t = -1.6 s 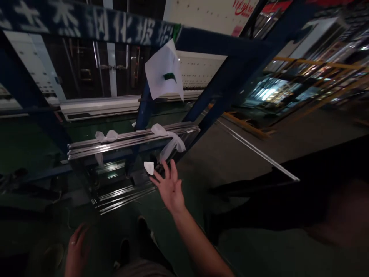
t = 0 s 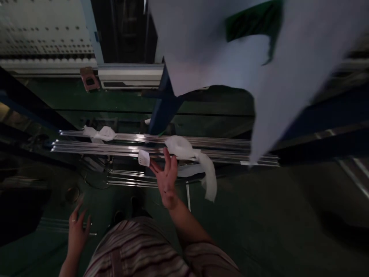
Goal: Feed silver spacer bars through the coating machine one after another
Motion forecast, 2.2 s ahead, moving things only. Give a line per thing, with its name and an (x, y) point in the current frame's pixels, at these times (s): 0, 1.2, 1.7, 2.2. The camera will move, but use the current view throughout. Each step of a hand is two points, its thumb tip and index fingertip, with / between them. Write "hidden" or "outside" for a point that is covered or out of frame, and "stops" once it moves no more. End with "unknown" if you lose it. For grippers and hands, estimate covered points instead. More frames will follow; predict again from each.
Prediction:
small white label: (144, 158) (102, 216) (125, 218) (130, 221)
right hand: (173, 192)/(170, 151) (116, 260)/(104, 228) (133, 250)/(131, 221) (134, 222)/(133, 212)

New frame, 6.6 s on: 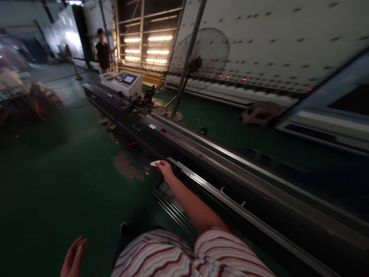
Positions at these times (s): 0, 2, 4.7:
left hand: (77, 227)/(79, 224) (150, 100)/(151, 103) (158, 81)/(159, 75)
right hand: (155, 163)/(157, 164) (193, 131)/(190, 135) (188, 110)/(190, 111)

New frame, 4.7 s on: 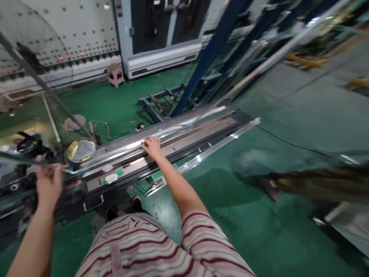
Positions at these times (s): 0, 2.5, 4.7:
silver spacer bar frame: (147, 145) outside hidden
left hand: (61, 169)/(41, 157) outside (54, 167)/(38, 160)
right hand: (143, 145)/(144, 143) (33, 181)/(34, 184) (154, 139)/(165, 136)

